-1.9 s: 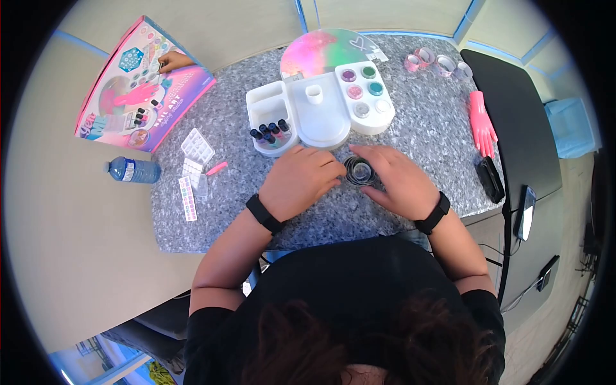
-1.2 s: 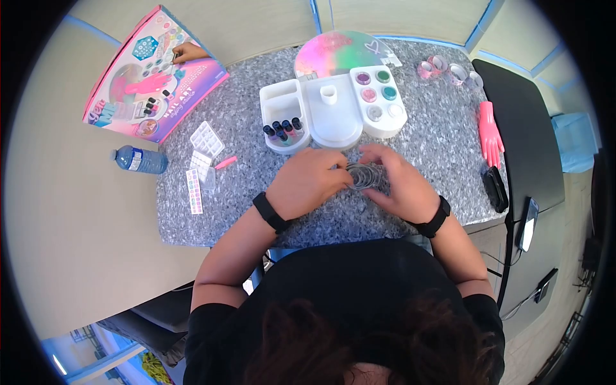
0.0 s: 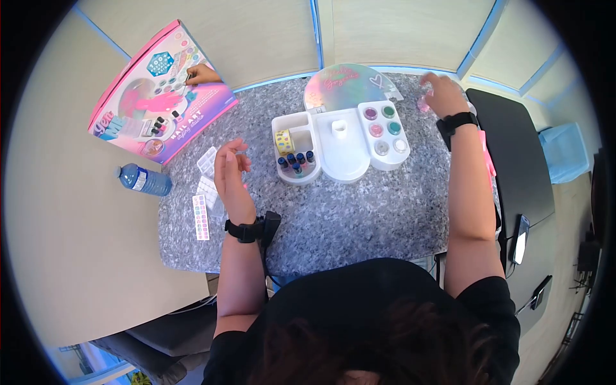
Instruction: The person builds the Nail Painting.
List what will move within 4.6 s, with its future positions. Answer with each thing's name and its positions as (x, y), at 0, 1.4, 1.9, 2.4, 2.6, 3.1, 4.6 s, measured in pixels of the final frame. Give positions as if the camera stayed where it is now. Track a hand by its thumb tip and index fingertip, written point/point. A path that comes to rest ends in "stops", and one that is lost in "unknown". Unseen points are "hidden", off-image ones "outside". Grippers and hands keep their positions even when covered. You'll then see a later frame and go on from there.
pink patterned foil curls: (425, 102) (420, 177) (388, 196) (379, 203) (385, 202) (382, 200) (409, 209)
left hand: (226, 150)/(238, 138) (251, 152)/(264, 144) (376, 197)/(389, 174) (360, 188)/(375, 171) (365, 209)/(381, 169) (370, 213)/(376, 167) (398, 205)/(398, 186)
right hand: (423, 89)/(422, 78) (429, 177)/(424, 169) (397, 206)/(400, 184) (374, 215)/(377, 186) (381, 207)/(380, 182) (388, 195)/(389, 180) (419, 208)/(417, 194)

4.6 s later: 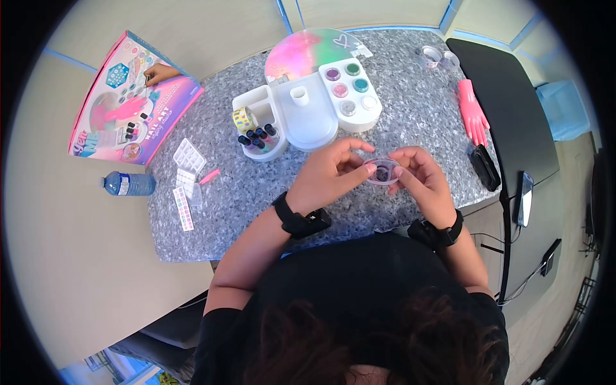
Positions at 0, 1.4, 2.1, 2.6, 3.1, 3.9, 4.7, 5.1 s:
pink patterned foil curls: (382, 171) (377, 175) (366, 175) stops
pale lilac foil curl: (431, 57) (431, 57) (422, 64) (401, 139) (371, 165) (362, 170) (367, 173) (364, 183)
left hand: (370, 168)/(370, 147) (372, 166)/(370, 150) (333, 139)/(335, 134) (351, 158)/(354, 148) (358, 173)/(350, 140) (346, 172)/(349, 152) (365, 154)/(361, 157) (364, 149)/(370, 167)
right hand: (397, 170)/(393, 155) (389, 161)/(390, 155) (434, 67)/(431, 66) (415, 153)/(415, 147) (386, 186)/(383, 181) (387, 181)/(387, 173) (384, 177)/(381, 155) (382, 189)/(385, 170)

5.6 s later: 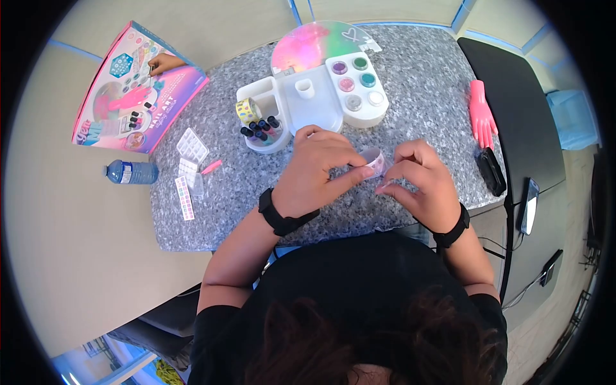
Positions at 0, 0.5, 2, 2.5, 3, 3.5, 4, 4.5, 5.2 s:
pink patterned foil curls: (368, 173) (368, 173) hidden (348, 172) (347, 172) (346, 172) (341, 172) (335, 164) hidden
pale lilac foil curl: (372, 163) (358, 160) (358, 180) hidden hidden hidden hidden hidden hidden
silver foil curl: (425, 153) (425, 153) (425, 153) (420, 159) (373, 176) (342, 172) (340, 172) (335, 164) (264, 105)
left hand: (364, 175)/(360, 171) (334, 162)/(336, 167) (353, 213)/(346, 202) (349, 203)/(349, 170) (367, 207)/(368, 179) (321, 186)/(317, 177) (323, 203)/(324, 183) (325, 180)/(326, 169) (232, 171)/(225, 151)
right hand: (381, 189)/(393, 174) (402, 176)/(398, 171) (368, 185)/(370, 175) (415, 177)/(415, 157) (392, 195)/(385, 187) (370, 189)/(366, 183) (365, 202)/(357, 185) (345, 177)/(336, 142) (271, 109)/(258, 93)

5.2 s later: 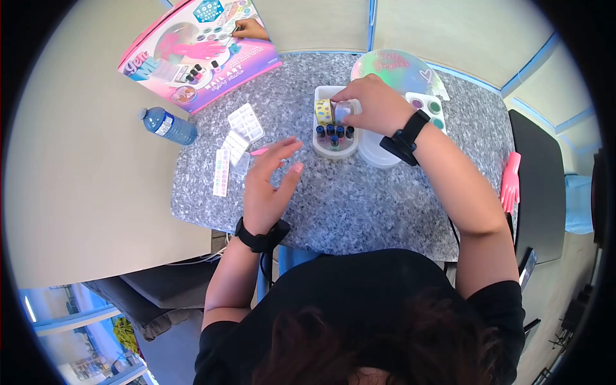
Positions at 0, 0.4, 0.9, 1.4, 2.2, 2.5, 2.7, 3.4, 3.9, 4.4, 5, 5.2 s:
silver foil curl: (343, 112) (342, 120) (351, 168) stops
white nail studio base: (378, 127) (380, 129) (384, 159) stops
clear tray of false nails: (245, 123) (245, 123) (244, 125) (259, 114) (332, 128) (325, 125) stops
sheet of white adhesive tabs: (235, 146) (235, 146) (235, 146) (235, 146) (235, 146) (234, 148) (235, 145) (316, 122) (329, 142) (329, 146) hidden hidden
small clear plastic case: (242, 164) (242, 164) (242, 164) (242, 164) (242, 164) (242, 164) (242, 164) (236, 171) (232, 176) (229, 173) (302, 129) (325, 125)
left hand: (299, 165)/(298, 143) (276, 165)/(275, 146) (240, 129)/(222, 107) (258, 111)/(253, 84) (330, 126)/(328, 92) (242, 151)/(231, 125) (243, 151)/(235, 120) (288, 123)/(278, 111) (228, 168)/(207, 149) (242, 178)/(222, 151) (310, 153)/(273, 114) (284, 162)/(245, 126)
right hand: (350, 119)/(340, 98) (344, 120)/(347, 109) (360, 173)/(346, 154) (418, 185)/(405, 165) (429, 194)/(419, 178) unknown

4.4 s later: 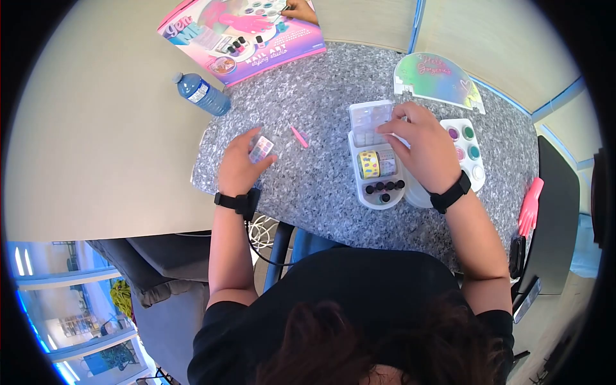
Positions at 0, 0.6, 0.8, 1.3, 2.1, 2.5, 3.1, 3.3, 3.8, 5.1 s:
small clear plastic case: (260, 149) (349, 115) (372, 115) (369, 130) (372, 128) (372, 128) hidden hidden hidden hidden
strip of colorful nail stickers: (261, 150) (261, 150) (261, 150) (265, 164) (350, 151) (376, 133) (372, 140) stops
small pink tweezers: (299, 137) (299, 137) (299, 137) (299, 137) (300, 139) (301, 140) (321, 125) (358, 140) (404, 135) (391, 138)
left hand: (273, 157)/(256, 126) (351, 140)/(323, 94) (323, 145)/(290, 102) (265, 168)/(257, 155) (333, 159)/(328, 148) (294, 141)/(298, 127) (318, 134)/(319, 125) (352, 142)/(350, 131) (355, 144)/(349, 119) (342, 148)/(339, 121)
right hand: (391, 135)/(388, 131) (361, 137)/(363, 131) (387, 122)/(390, 103) (382, 134)/(383, 129) (371, 156)/(370, 143) (398, 130)/(399, 124) (370, 144)/(371, 124) (365, 149)/(369, 133) (413, 135)/(412, 127) (511, 147)/(523, 135)

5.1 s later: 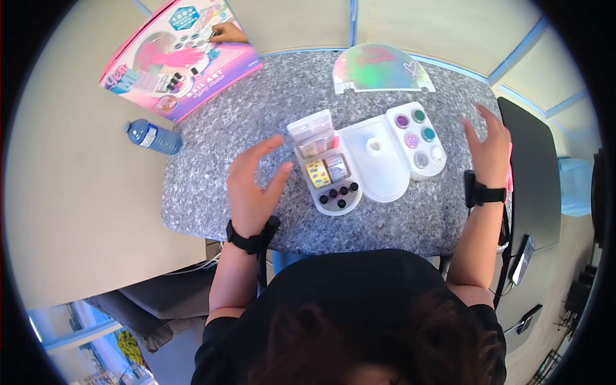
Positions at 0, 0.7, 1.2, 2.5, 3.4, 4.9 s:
pink practice hand: (509, 173) (482, 143) (383, 143) (388, 131) stops
left hand: (288, 164)/(278, 139) (259, 146)/(267, 131) (271, 159)/(282, 140) (314, 66)/(322, 72) (321, 83)/(329, 79) (317, 89)/(319, 84)
right hand: (468, 119)/(478, 103) (477, 157)/(493, 131) (382, 169)/(386, 125) (441, 68)/(432, 70) (433, 93)/(429, 92) (436, 101)/(435, 103)

